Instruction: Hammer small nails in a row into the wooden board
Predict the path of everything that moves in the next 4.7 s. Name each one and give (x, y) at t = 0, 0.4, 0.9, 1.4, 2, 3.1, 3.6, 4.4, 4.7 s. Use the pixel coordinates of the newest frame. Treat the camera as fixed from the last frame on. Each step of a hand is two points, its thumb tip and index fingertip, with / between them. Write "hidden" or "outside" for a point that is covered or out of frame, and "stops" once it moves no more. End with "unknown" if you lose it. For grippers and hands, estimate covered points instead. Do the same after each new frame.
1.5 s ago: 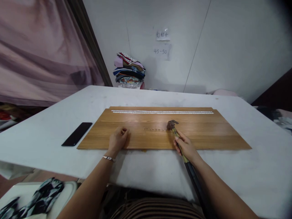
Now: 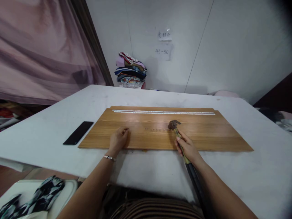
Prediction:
claw hammer with yellow and black handle: (187, 161) (187, 160) (187, 160) (187, 159) (189, 153) (190, 153) (190, 153) (193, 156) (193, 159)
left hand: (128, 130)/(129, 129) (127, 130)/(128, 129) (128, 130)/(129, 129) (128, 129)/(128, 129) (169, 127)/(170, 128) (172, 128)/(173, 130) (172, 129)/(174, 131) (149, 122)/(150, 121) (138, 124)/(137, 122)
right hand: (176, 137)/(175, 128) (176, 137)/(175, 128) (176, 137)/(175, 128) (179, 135)/(177, 127) (182, 131)/(182, 125) (182, 131)/(182, 125) (182, 131)/(182, 125) (183, 133)/(180, 125) (181, 134)/(179, 127)

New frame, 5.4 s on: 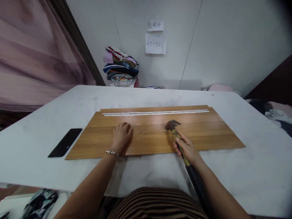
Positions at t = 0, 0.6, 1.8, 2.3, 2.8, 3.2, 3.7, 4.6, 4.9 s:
claw hammer with yellow and black handle: (187, 162) (187, 162) (193, 159) (193, 160) (193, 159) (192, 159) stops

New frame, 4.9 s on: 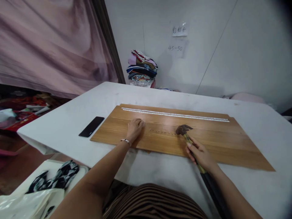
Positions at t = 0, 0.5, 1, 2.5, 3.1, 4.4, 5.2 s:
claw hammer with yellow and black handle: (201, 168) (199, 169) (199, 169) (197, 168) (195, 168) (190, 166) (187, 164)
right hand: (186, 143)/(184, 134) (185, 143)/(183, 135) (185, 143)/(183, 135) (184, 143)/(183, 134) (182, 143)/(180, 135) (176, 142)/(176, 134) (172, 140)/(171, 132)

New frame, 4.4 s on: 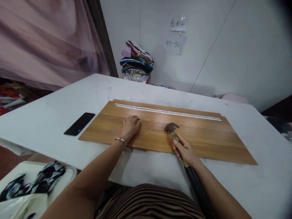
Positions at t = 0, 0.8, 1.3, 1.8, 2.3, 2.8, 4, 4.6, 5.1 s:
claw hammer with yellow and black handle: (186, 164) (184, 162) (181, 162) (179, 160) (177, 159) (174, 159) (168, 155) (171, 156) (175, 157)
right hand: (174, 140)/(172, 132) (169, 139)/(167, 131) (167, 138)/(166, 130) (165, 137)/(163, 130) (162, 136)/(161, 128) (159, 136)/(158, 129) (153, 134)/(151, 127) (156, 135)/(155, 127) (160, 135)/(158, 128)

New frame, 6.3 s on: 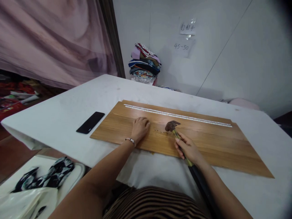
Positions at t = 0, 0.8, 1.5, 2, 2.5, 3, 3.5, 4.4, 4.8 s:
claw hammer with yellow and black handle: (190, 163) (195, 168) (197, 168) (198, 169) (200, 169) (202, 172) (202, 171) (206, 173) (205, 174)
right hand: (176, 139)/(173, 131) (179, 142)/(176, 134) (183, 142)/(180, 134) (184, 142)/(181, 134) (187, 143)/(184, 134) (188, 144)/(185, 136) (188, 144)/(186, 136) (193, 145)/(190, 136) (193, 145)/(189, 138)

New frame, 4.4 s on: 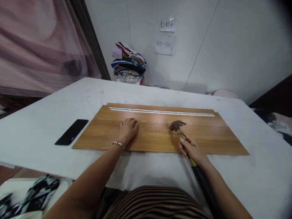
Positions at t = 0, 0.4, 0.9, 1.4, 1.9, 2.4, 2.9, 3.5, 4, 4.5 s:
claw hammer with yellow and black handle: (193, 162) (193, 164) (191, 163) (192, 163) (190, 163) (189, 163) (186, 161) (185, 161) (183, 161) (181, 159)
right hand: (180, 139)/(177, 130) (179, 139)/(177, 133) (179, 138)/(176, 131) (179, 139)/(177, 131) (177, 139)/(175, 131) (175, 139)/(173, 131) (172, 139)/(170, 131) (170, 138)/(168, 130) (167, 138)/(164, 130) (165, 137)/(163, 128)

